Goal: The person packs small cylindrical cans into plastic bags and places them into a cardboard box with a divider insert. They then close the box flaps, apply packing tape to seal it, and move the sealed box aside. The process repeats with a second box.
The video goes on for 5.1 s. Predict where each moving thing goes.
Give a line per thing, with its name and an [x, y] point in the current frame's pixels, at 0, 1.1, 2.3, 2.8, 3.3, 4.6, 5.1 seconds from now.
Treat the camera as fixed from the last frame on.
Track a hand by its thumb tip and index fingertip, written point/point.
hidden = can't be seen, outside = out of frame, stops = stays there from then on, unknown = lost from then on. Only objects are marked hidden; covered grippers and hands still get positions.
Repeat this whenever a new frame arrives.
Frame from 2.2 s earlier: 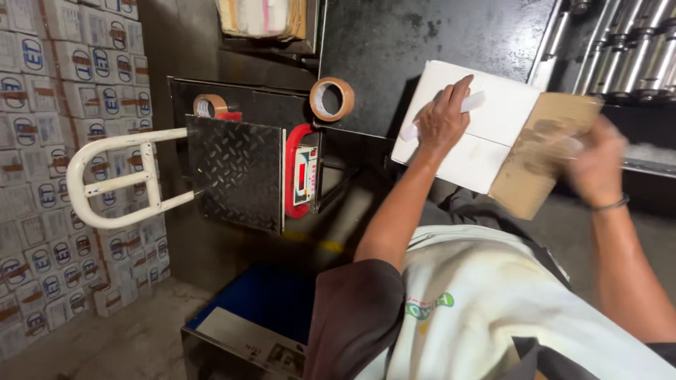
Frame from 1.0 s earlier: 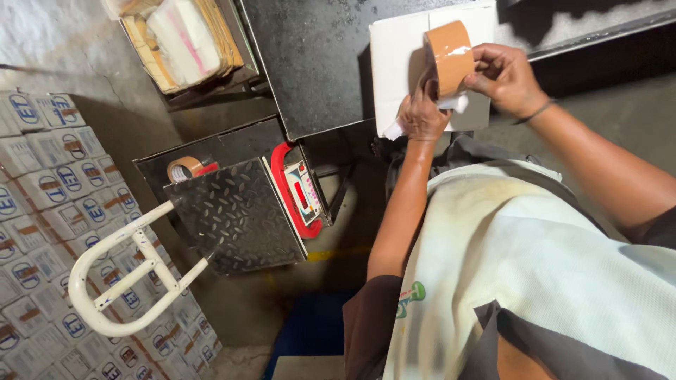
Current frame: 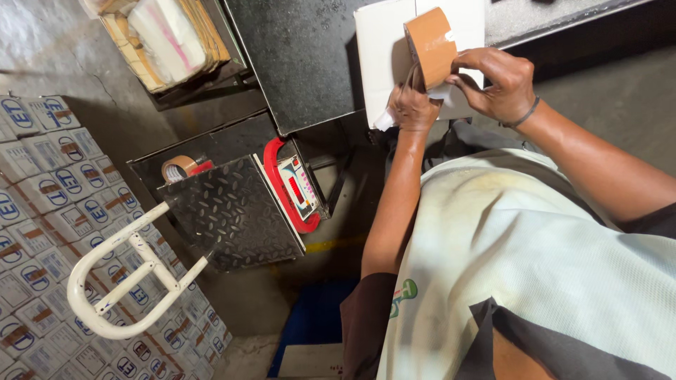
white cardboard box: [419, 61] [418, 59] [422, 61] [424, 70] [421, 81] [460, 22] [360, 90]
brown packing tape roll: [431, 47] [427, 44] [439, 54] [415, 56] hidden [321, 58] [321, 58]
bunch of small plastic bags: [437, 96] [431, 88] [433, 97] [423, 88] hidden [407, 134] [355, 194]
left hand: [442, 78]/[426, 60] [439, 77]/[423, 58] [455, 79]/[418, 63] [449, 80]/[420, 75] [427, 109]/[410, 107] [384, 71]/[400, 77] [350, 186]/[362, 178]
right hand: [450, 72]/[457, 60] [459, 75]/[459, 72] [407, 56]/[403, 36] [369, 75]/[371, 67] unknown

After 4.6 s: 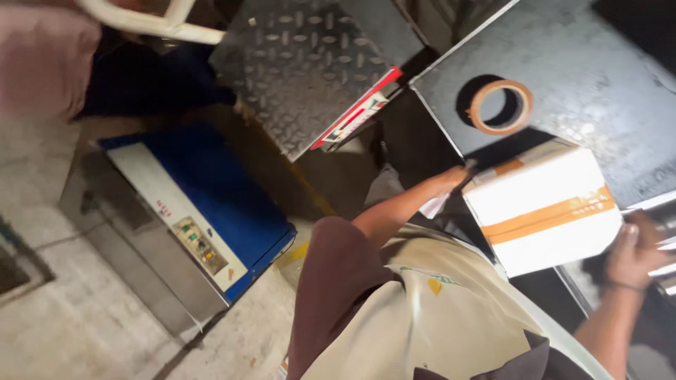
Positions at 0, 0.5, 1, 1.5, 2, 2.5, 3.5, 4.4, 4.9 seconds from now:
white cardboard box: [542, 209] [465, 146] [344, 94] [356, 74] [390, 129] [416, 371] outside hidden hidden
bunch of small plastic bags: [435, 204] [359, 177] [278, 159] [249, 66] [340, 195] outside outside [321, 299] [430, 213]
left hand: [492, 167]/[486, 179] [367, 172]/[376, 176] [286, 146]/[289, 149] [262, 54]/[273, 45] [343, 191]/[339, 182] outside outside [335, 293]/[330, 291] [449, 211]/[442, 178]
right hand: [626, 212]/[631, 215] [514, 87]/[506, 98] outside outside [321, 106]/[328, 100] outside outside [442, 353]/[440, 355] [489, 228]/[505, 206]

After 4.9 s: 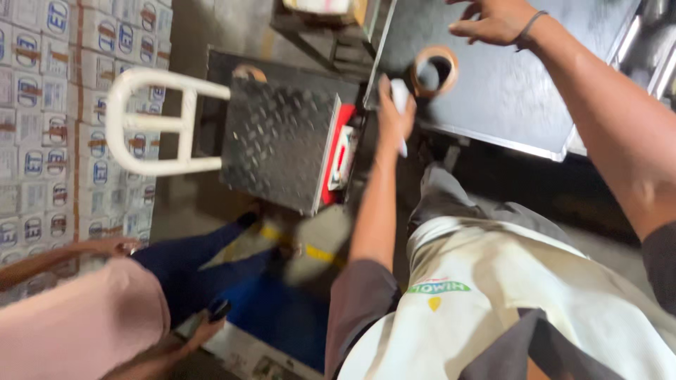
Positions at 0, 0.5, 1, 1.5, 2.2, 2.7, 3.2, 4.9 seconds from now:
bunch of small plastic bags: [399, 103] [415, 91] [450, 56] [471, 128] [479, 59] [473, 29] [466, 41] [536, 67]
cardboard box with divider insert: hidden outside outside [533, 71] [535, 47] [531, 48] [537, 42] [559, 16]
left hand: [413, 84]/[381, 58] [423, 84]/[414, 65] [451, 63]/[448, 56] [481, 128]/[474, 125] [481, 46]/[495, 47] [479, 18]/[478, 22] [471, 53]/[482, 39] [531, 68]/[519, 71]
right hand: [433, 27]/[435, 3] outside [515, 85]/[542, 52] [539, 156]/[555, 140] [549, 88]/[563, 63] [551, 80]/[555, 67] [557, 85]/[565, 75] outside/[675, 84]

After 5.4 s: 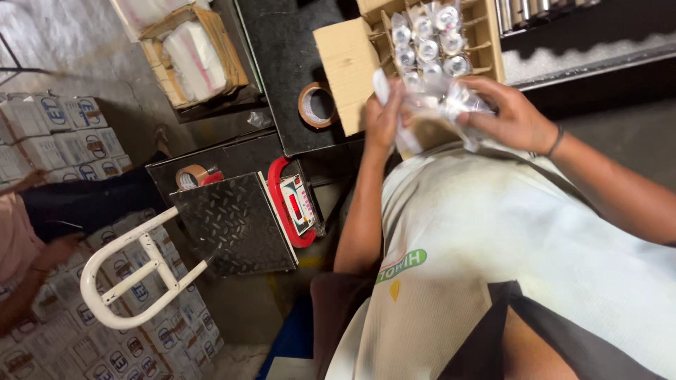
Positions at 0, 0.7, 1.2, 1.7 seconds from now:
bunch of small plastic bags: [407, 100] [413, 93] [455, 76] [430, 57]
shiny metal can: [467, 103] [434, 87] hidden hidden
left hand: [404, 85]/[409, 80] [415, 83]/[417, 72] [445, 88]/[435, 88] [443, 73]/[435, 74]
right hand: [463, 111]/[457, 86] [436, 90]/[438, 80] [481, 81]/[497, 35] [552, 27]/[547, 37]

